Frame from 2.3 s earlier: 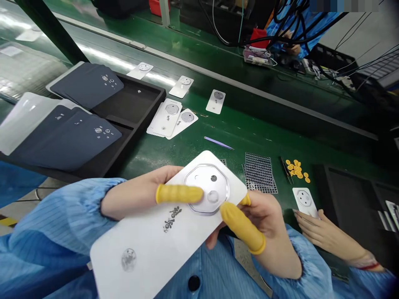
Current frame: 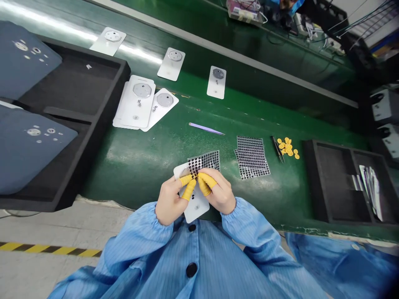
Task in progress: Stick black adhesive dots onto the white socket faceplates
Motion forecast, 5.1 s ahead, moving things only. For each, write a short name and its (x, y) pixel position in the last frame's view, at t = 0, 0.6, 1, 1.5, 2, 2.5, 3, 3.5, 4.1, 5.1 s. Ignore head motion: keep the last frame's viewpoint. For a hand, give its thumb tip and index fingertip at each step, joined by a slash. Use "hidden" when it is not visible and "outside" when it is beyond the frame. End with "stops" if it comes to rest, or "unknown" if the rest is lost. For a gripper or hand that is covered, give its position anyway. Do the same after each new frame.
white faceplate: (192, 196) (167, 188) (187, 203) (187, 207) (188, 206) (191, 209) (190, 210) (190, 199) (191, 197) (190, 181)
clear sheet of black adhesive dots: (204, 165) (197, 158) stops
left hand: (193, 185)/(198, 178) (160, 176)/(139, 150) (185, 200)/(188, 193) (187, 198)/(188, 201) (189, 197)/(191, 199) (192, 195)/(198, 181) (195, 199)/(198, 191) (193, 185)/(198, 170) (202, 185)/(201, 185) (197, 169)/(197, 169)
right hand: (201, 183)/(197, 175) (203, 173)/(197, 166) (199, 199)/(184, 192) (197, 206)/(185, 185) (200, 204)/(188, 181) (211, 203)/(194, 176) (212, 199)/(190, 180) (225, 174)/(210, 162) (210, 179)/(216, 161) (208, 176)/(212, 159)

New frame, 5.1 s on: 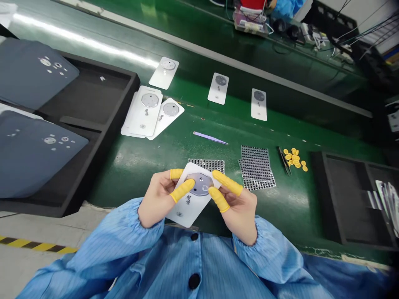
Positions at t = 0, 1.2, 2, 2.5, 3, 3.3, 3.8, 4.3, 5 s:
white faceplate: (192, 195) (144, 124) stops
white faceplate: (259, 105) (268, 97) (185, 203) (187, 203) (143, 190) (168, 198) (170, 196) (161, 181) (189, 202)
clear sheet of black adhesive dots: (208, 169) (208, 169) (205, 173) (203, 176) (203, 178) (213, 166) (213, 166) (202, 178) (204, 177)
left hand: (200, 183)/(200, 182) (189, 157)/(182, 140) (200, 191)/(198, 189) (195, 197)/(199, 196) (161, 186)/(150, 160) (194, 200)/(190, 176) (190, 203)/(188, 173) (166, 180)/(156, 158) (198, 188)/(197, 189)
right hand: (211, 190)/(216, 174) (259, 103)/(262, 106) (210, 196)/(203, 190) (203, 194)/(195, 191) (205, 183)/(199, 176) (204, 201)/(189, 189) (198, 208)/(189, 189) (203, 193)/(201, 177) (202, 190)/(195, 188)

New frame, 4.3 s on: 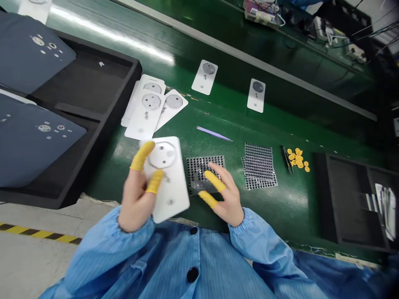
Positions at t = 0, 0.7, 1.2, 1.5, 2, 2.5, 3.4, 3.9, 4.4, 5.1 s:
white faceplate: (167, 179) (192, 200) (199, 201) (184, 183) (199, 197) (202, 197) (206, 206) (211, 200) (298, 190) (300, 197)
white faceplate: (256, 95) (256, 95) (256, 95) (256, 95) (256, 95) (256, 95) (256, 95) (256, 95) (256, 95) (302, 104)
left hand: (167, 175)/(157, 152) (201, 185)/(199, 185) (207, 194)/(204, 190) (189, 179)/(187, 171) (200, 202)/(191, 163) (195, 210)/(206, 185) (204, 216)/(205, 207) (214, 179)/(211, 169) (208, 154)/(199, 137) (193, 148)/(185, 137)
right hand: (205, 190)/(204, 173) (204, 187)/(198, 185) (207, 184)/(199, 179) (207, 176)/(203, 172) (212, 191)/(196, 181) (208, 196)/(200, 181) (211, 205)/(202, 184) (220, 181)/(231, 150) (286, 178)/(295, 163) (292, 108)/(298, 109)

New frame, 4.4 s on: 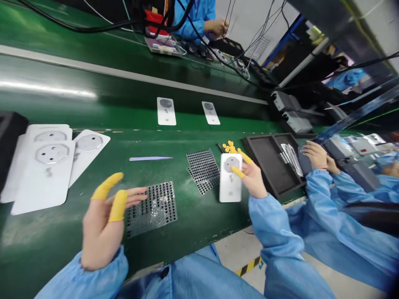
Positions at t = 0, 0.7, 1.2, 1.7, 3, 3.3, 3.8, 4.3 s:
white faceplate: (231, 178) (234, 182) (237, 186) stops
white faceplate: (211, 113) (214, 112) (141, 172) (137, 232) (110, 239) (137, 233) (139, 234) (150, 231)
clear sheet of black adhesive dots: (150, 209) (150, 209) (150, 209) (144, 199) (166, 199) stops
left hand: (132, 188)/(125, 172) (125, 184)/(116, 176) (125, 182)/(78, 163) (137, 225)/(141, 219) (98, 245)/(65, 221) (133, 243)/(105, 213) (136, 239)/(112, 208) (142, 230)/(120, 201)
right hand: (221, 172)/(226, 156) (213, 113)/(218, 112) (161, 186)/(163, 177) (159, 218)/(147, 213) (149, 211)/(137, 209) (139, 233)/(114, 224) (140, 241)/(120, 223) (157, 226)/(137, 213)

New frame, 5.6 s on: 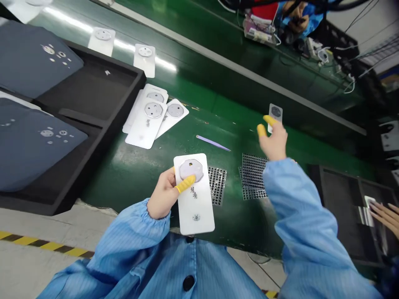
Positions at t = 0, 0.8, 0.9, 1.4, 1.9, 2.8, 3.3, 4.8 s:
white faceplate: (194, 194) (174, 219) (166, 232) (115, 292) (144, 257) (168, 180) (170, 179) (126, 260)
white faceplate: (275, 118) (279, 122) (280, 124) (219, 109) (152, 125) stops
purple tweezers: (213, 143) (213, 143) (213, 143) (213, 143) (213, 143) (181, 169) (184, 169) (217, 151)
left hand: (198, 178)/(194, 173) (185, 186)/(187, 169) (183, 189)/(188, 174) (156, 216)/(178, 191) (174, 215)/(168, 180) (165, 189)/(160, 194) (165, 190)/(162, 193) unknown
right hand: (259, 133)/(264, 123) (281, 115)/(284, 114) (282, 110)/(286, 106) (227, 106)/(228, 109) (159, 127)/(159, 129) (192, 173)/(177, 170) (191, 173)/(179, 176) (200, 185)/(183, 168)

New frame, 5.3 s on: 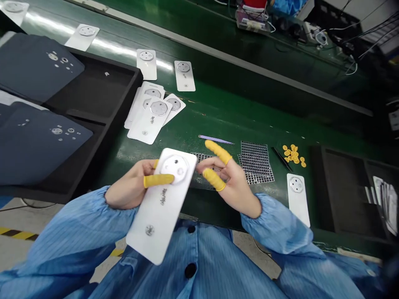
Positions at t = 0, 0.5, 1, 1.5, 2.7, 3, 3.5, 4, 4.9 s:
white faceplate: (162, 204) (175, 188) (192, 198) (167, 178) (193, 196) (197, 194) (196, 192) (193, 194) (300, 205)
clear sheet of black adhesive dots: (206, 168) (215, 165) (207, 164) (211, 168) (216, 162) stops
left hand: (174, 175)/(178, 173) (183, 173)/(185, 169) (196, 185)/(201, 182) (171, 166)/(160, 142) (193, 187)/(193, 189) (198, 179)/(199, 169) (203, 178)/(202, 179) (197, 178)/(196, 178) (184, 174)/(187, 157)
right hand: (203, 176)/(203, 149) (210, 180)/(205, 170) (207, 183)/(198, 179) (208, 172)/(204, 167) (202, 193)/(191, 173) (215, 171)/(221, 149) (210, 177)/(215, 156) (205, 174)/(207, 157) (296, 170)/(302, 161)

